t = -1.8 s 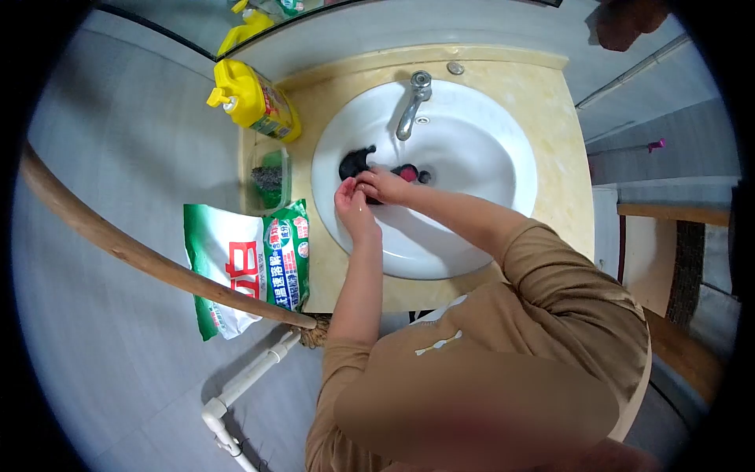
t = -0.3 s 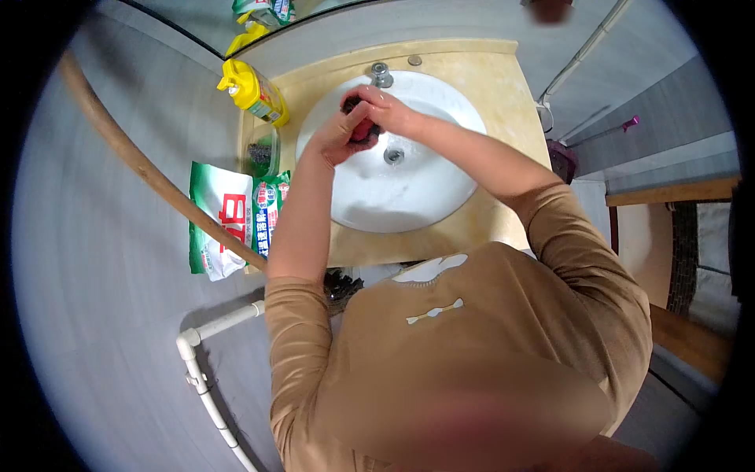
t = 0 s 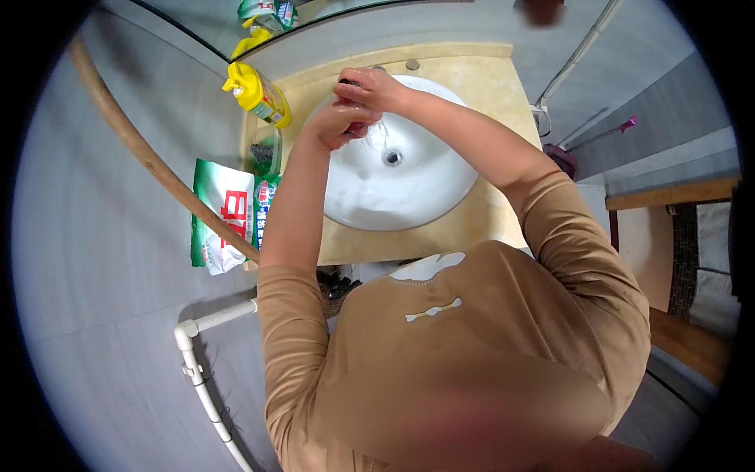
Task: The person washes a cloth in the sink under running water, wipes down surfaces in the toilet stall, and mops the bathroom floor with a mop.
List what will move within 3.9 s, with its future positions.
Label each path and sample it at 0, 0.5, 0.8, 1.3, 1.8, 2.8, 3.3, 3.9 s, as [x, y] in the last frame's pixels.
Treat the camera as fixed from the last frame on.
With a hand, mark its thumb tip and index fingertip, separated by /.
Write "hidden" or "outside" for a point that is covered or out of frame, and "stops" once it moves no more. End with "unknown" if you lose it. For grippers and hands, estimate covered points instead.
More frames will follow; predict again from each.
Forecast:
black and pink cloth: [354, 118] [367, 116] [367, 153] [338, 159] [335, 149] [382, 157] [575, 191] [618, 314]
left hand: [377, 112]/[369, 106] [385, 124]/[372, 115] [382, 167]/[372, 161] [354, 164]/[351, 161] [343, 165]/[348, 153] [362, 154]/[373, 127] unknown
right hand: [345, 98]/[340, 90] [354, 106]/[363, 115] [363, 103]/[365, 89] [369, 79]/[377, 70] [370, 181]/[331, 146] [394, 174]/[397, 150] [568, 211]/[580, 191] [607, 317]/[613, 313]

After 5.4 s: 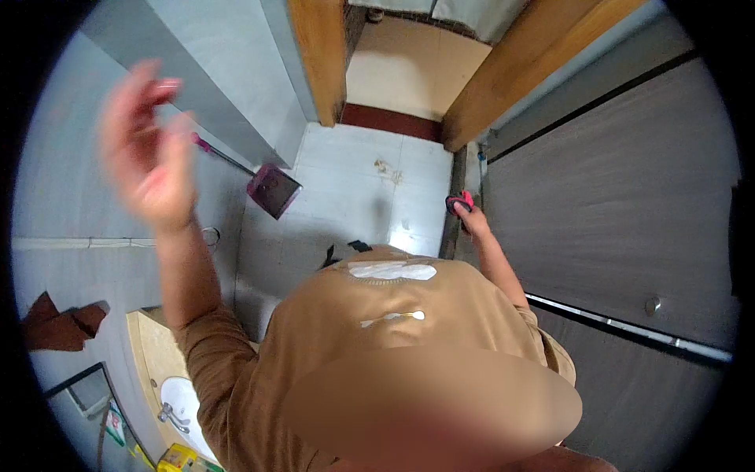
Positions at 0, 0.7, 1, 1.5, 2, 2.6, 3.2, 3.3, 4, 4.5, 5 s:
black and pink cloth: [460, 204] [464, 126] [416, 79] [395, 66] [422, 77] [418, 82] [470, 83] [487, 86] [608, 135] [627, 161] [675, 218]
gray stall door: [613, 201] [613, 201] [613, 201] [612, 179] [617, 168] [613, 130] [613, 130] [613, 130] [613, 130] [638, 124] [685, 167]
left hand: [175, 119]/[149, 78] [284, 145]/[283, 147] [372, 61]/[374, 54] [396, 61]/[400, 59] [423, 73]/[426, 70] [420, 76]/[422, 74] [472, 78]/[475, 78] [492, 80]/[491, 84] [604, 138]/[619, 139] [625, 166]/[636, 161] [671, 215]/[680, 221]
right hand: [455, 204]/[461, 204] [469, 129]/[481, 121] [426, 77]/[429, 82] [598, 192]/[599, 200] [610, 194]/[616, 213] [604, 215]/[606, 217] [581, 245]/[582, 247] [574, 250]/[574, 251] [544, 241]/[545, 244] [566, 249]/[566, 251] [625, 275]/[624, 276]

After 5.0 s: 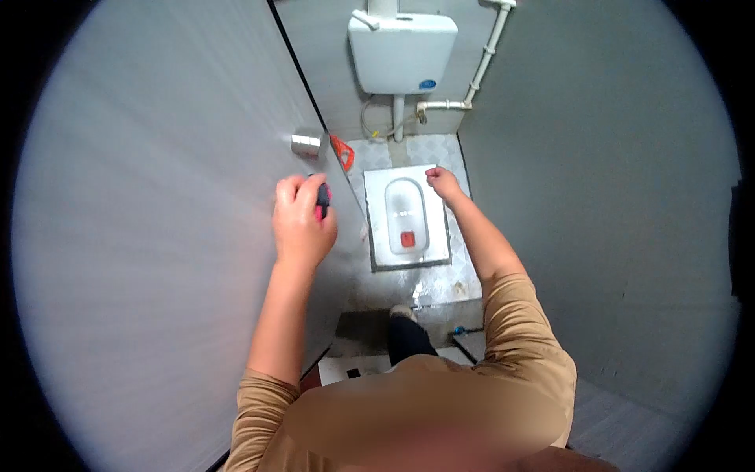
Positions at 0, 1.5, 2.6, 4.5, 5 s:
black and pink cloth: [321, 198] [226, 143] [209, 154] hidden hidden
gray stall door: [177, 224] [204, 172] [190, 198] hidden hidden
left hand: [319, 212]/[322, 177] [218, 148]/[205, 123] [200, 153]/[188, 131] unknown
right hand: [427, 178]/[427, 175] [414, 33]/[409, 22] [414, 34]/[410, 24] unknown

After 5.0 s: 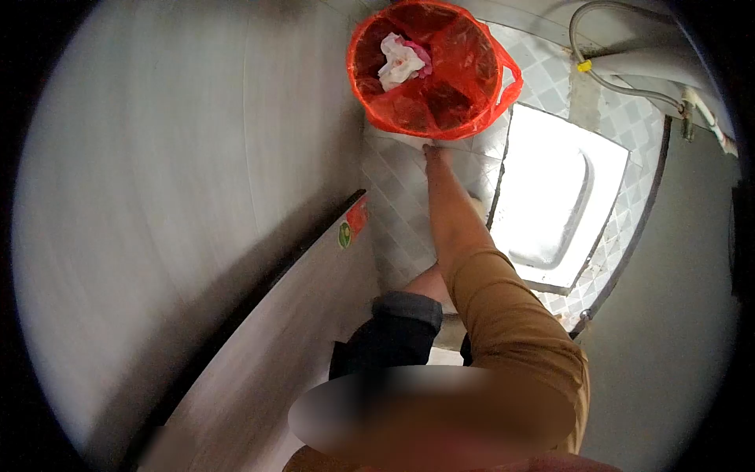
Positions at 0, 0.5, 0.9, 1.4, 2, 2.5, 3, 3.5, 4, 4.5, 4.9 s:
white piece of tissue paper: [408, 117] [401, 86] [395, 57] [395, 57] [395, 57] hidden hidden hidden hidden hidden hidden

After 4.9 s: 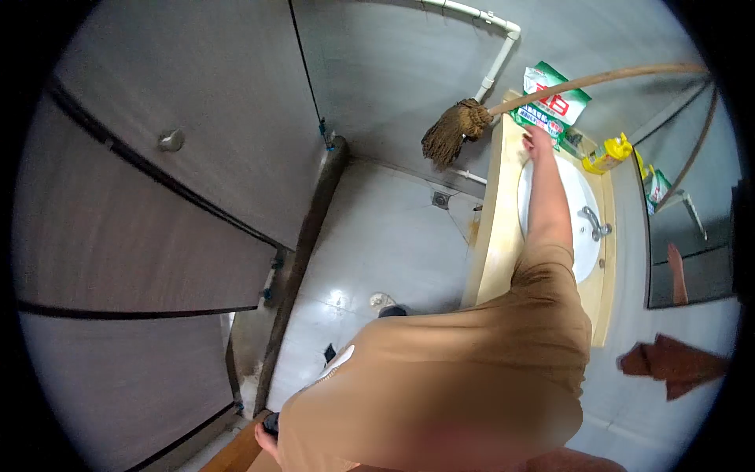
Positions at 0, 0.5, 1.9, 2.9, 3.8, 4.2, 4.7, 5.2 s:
black and pink cloth: [271, 424] [276, 418] [348, 471] hidden hidden hidden [302, 236] [399, 140]
wooden-handled string mop: [578, 83] [556, 93] [463, 100] [536, 51] [504, 64] [524, 57] [446, 84] [414, 79]
left hand: [257, 422]/[258, 417] [254, 413]/[253, 414] [327, 470]/[330, 468] [297, 404]/[299, 400] [303, 407]/[307, 407] [296, 396]/[299, 397] [311, 205]/[306, 197] [417, 111]/[413, 99]
right hand: [524, 125]/[527, 125] [561, 81]/[560, 85] [450, 92]/[453, 84] [531, 21]/[538, 28] [500, 41]/[503, 46] [522, 28]/[525, 37] [414, 87]/[423, 86] [383, 95]/[397, 89]

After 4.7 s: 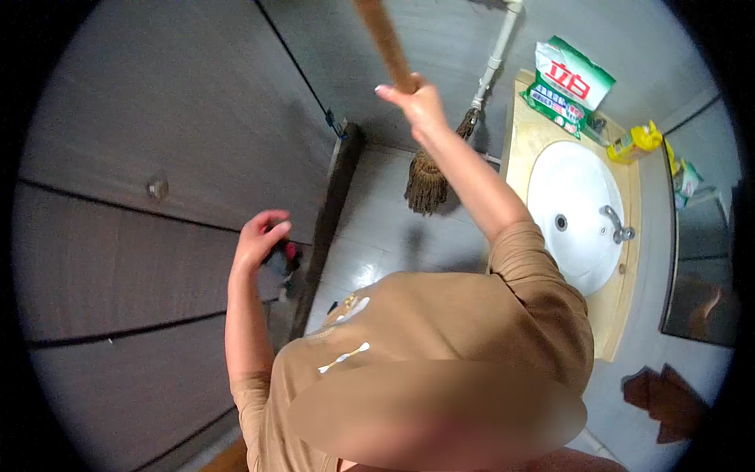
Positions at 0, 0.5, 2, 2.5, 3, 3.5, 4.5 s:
black and pink cloth: [282, 257] [380, 144] [428, 69] [432, 70] [426, 69] [423, 70] [309, 173]
wooden-handled string mop: [407, 85] [367, 92] [431, 58] [434, 59] [429, 59] [425, 58] [320, 115]
left hand: [287, 227]/[285, 217] [399, 109]/[395, 95] [447, 71]/[441, 67] [450, 73]/[445, 68] [445, 73]/[442, 66] [442, 72]/[439, 66] [321, 148]/[307, 128]
right hand: [380, 88]/[396, 82] [350, 101]/[369, 89] [478, 119]/[474, 122] [473, 115]/[477, 121] [474, 121]/[478, 125] [470, 114]/[476, 114] [305, 125]/[312, 120]

